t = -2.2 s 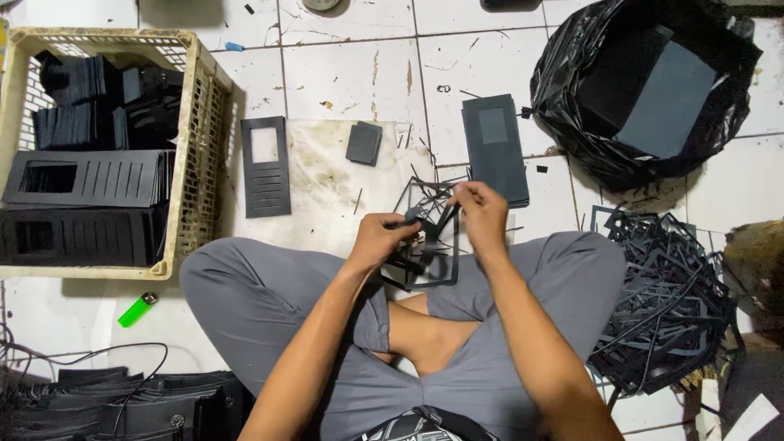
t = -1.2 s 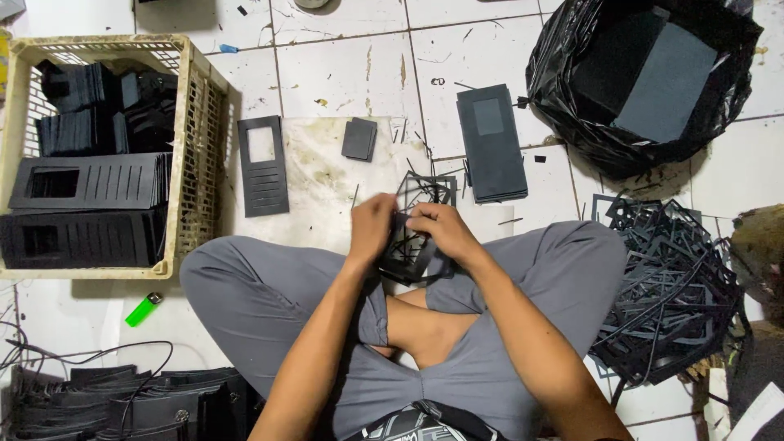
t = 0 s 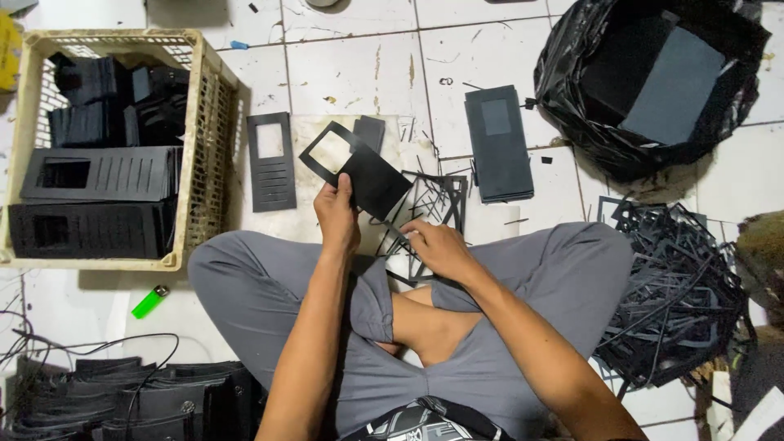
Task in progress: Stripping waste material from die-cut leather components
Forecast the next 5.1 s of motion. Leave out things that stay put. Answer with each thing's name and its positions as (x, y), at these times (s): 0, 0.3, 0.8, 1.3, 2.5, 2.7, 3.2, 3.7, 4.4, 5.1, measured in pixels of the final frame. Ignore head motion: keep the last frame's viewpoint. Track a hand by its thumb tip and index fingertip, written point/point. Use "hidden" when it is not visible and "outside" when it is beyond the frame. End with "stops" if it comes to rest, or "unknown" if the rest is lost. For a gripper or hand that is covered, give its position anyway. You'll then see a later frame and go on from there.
black slotted leather panel with window: (356, 170) (342, 174) (411, 202) (418, 205) (410, 209) (407, 206) (412, 209) (409, 205) (413, 208) (418, 198)
left hand: (346, 176)/(355, 181) (310, 178)/(322, 186) (383, 188)/(396, 192) (416, 203)/(414, 198) (409, 206)/(404, 207) (409, 205)/(408, 211) (410, 198)/(408, 203) (411, 201)/(407, 202) (415, 197)/(408, 197) (388, 187)/(402, 218)
right hand: (415, 237)/(406, 235) (416, 252)/(413, 260) (429, 202)/(436, 183) (428, 208)/(425, 206) (420, 210)/(425, 216) (422, 210)/(425, 215) (418, 207)/(416, 205) (417, 208)/(417, 206) (430, 203)/(424, 203) (434, 200)/(431, 194)

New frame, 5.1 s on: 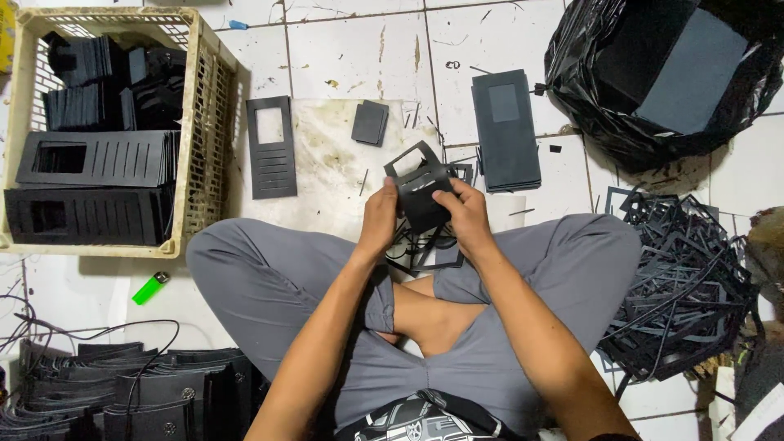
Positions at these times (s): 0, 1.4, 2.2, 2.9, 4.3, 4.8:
black slotted leather panel with window: (420, 190) (411, 183) (418, 195) (413, 185) (398, 187) (395, 185)
left hand: (389, 178)/(404, 210) (414, 192)/(410, 196) (418, 188)/(413, 191) (425, 193)/(419, 199) (417, 189)/(413, 191) (421, 190)/(409, 188)
right hand: (436, 192)/(433, 186) (428, 198)/(432, 202) (434, 191)/(427, 193) stops

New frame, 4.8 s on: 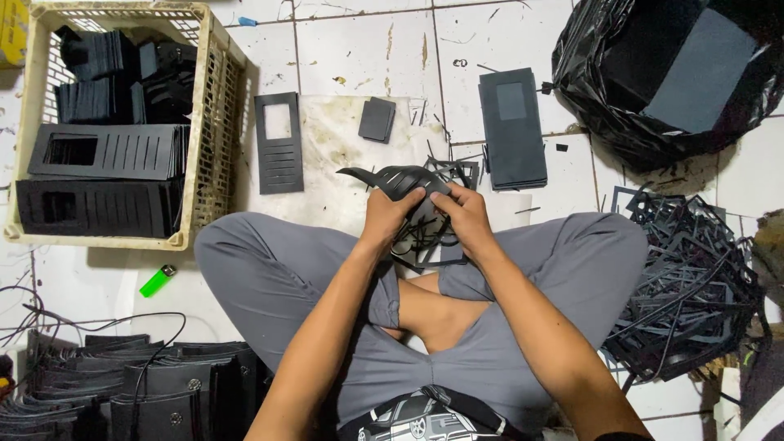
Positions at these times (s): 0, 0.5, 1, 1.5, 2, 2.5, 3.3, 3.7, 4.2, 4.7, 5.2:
black slotted leather panel with window: (402, 183) (406, 183) (409, 186) (413, 175) (416, 179) (421, 177) (416, 182) (415, 188) (412, 192) (417, 187) (419, 187)
left hand: (429, 188)/(416, 186) (429, 195)/(421, 197) (422, 183)/(413, 180) (392, 174)/(399, 170) (420, 187)/(412, 177) (430, 194)/(422, 184) (416, 189)/(408, 173) (414, 186)/(407, 181) (403, 177)/(399, 172) (414, 181)/(408, 171) (406, 177)/(407, 175)
right hand: (434, 196)/(430, 194) (436, 198)/(436, 199) (446, 194)/(434, 184) (431, 196)/(430, 194) (436, 196)/(434, 189) (438, 197)/(439, 194) (431, 195)/(426, 191) (440, 206)/(443, 207) (424, 202)/(429, 212) (440, 188)/(422, 192) (435, 196)/(434, 187)

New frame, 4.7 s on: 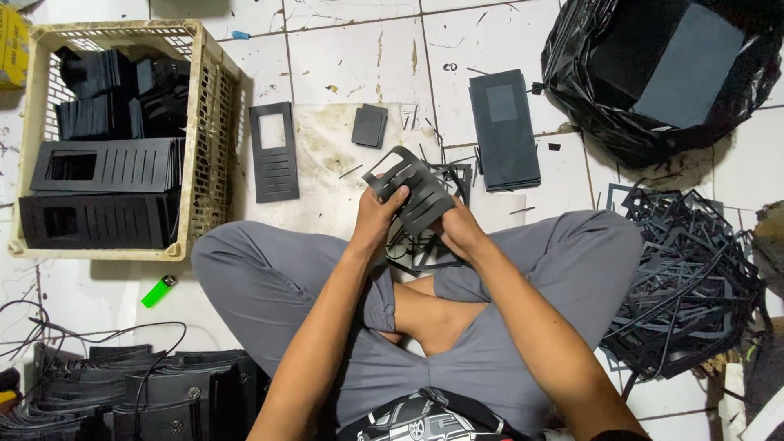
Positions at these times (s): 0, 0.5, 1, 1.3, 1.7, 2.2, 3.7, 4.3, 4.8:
left hand: (409, 186)/(402, 175) (401, 182)/(402, 180) (412, 194)/(409, 197) (410, 192)/(407, 198) (411, 192)/(409, 198) (424, 204)/(417, 208) (423, 196)/(414, 183) (411, 191)/(406, 177) (402, 184)/(402, 173)
right hand: (434, 191)/(417, 196) (430, 199)/(428, 191) (425, 203)/(428, 202) (421, 202)/(421, 200) (426, 207)/(429, 214) (430, 197)/(431, 203) (438, 192)/(435, 180) (438, 193)/(432, 192) (449, 173)/(429, 201)

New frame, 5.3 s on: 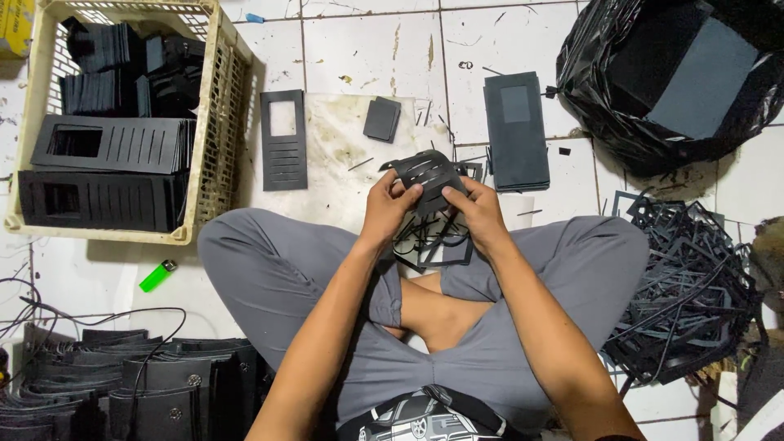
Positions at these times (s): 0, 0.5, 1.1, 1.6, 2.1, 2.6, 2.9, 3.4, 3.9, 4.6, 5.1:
left hand: (422, 187)/(417, 173) (422, 192)/(414, 178) (419, 184)/(408, 170) (412, 177)/(403, 166) (428, 192)/(415, 167) (425, 190)/(415, 167) (416, 188)/(405, 160) (417, 179)/(412, 173) (421, 182)/(418, 184) (405, 171)/(405, 179) (415, 194)/(414, 167)
right hand: (445, 192)/(442, 185) (469, 184)/(455, 176) (439, 197)/(439, 178) (456, 188)/(440, 174) (444, 188)/(444, 182) (456, 183)/(447, 176) (457, 194)/(438, 179) (456, 191)/(458, 208) (439, 199)/(436, 194) (439, 196)/(434, 204) (455, 183)/(456, 159)

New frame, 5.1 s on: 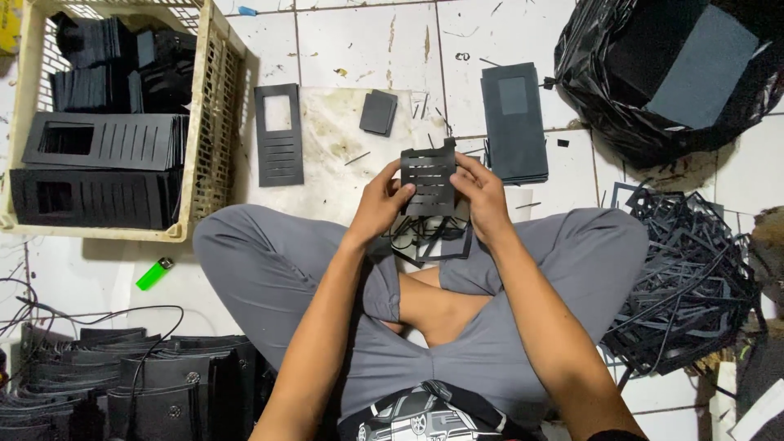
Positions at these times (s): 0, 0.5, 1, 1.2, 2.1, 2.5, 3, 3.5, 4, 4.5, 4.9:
black slotted leather panel with window: (428, 180) (389, 180) (277, 147) (279, 146) (273, 138) stops
untrimmed black leather panel with window: (513, 123) (513, 123) (513, 123) (513, 123) (513, 123) (501, 126) (509, 118) (398, 175) (412, 210) (416, 214) (421, 216)
left hand: (412, 190)/(410, 163) (370, 181)/(367, 160) (263, 164)/(256, 149) (263, 167)/(259, 160) (320, 151)/(321, 143) (448, 194)/(458, 192) (435, 181)/(443, 179) (387, 160)/(404, 143) (421, 158)/(418, 165) (433, 178)/(427, 180) (434, 179)/(434, 184)
right hand: (453, 178)/(453, 154) (412, 190)/(421, 157) (298, 162)/(300, 139) (301, 163)/(303, 146) (501, 168)/(511, 154) (508, 170)/(531, 160) (527, 151)/(528, 141) (397, 238)/(402, 224) (434, 195)/(439, 192) (444, 181)/(442, 179) (443, 177)/(439, 175)

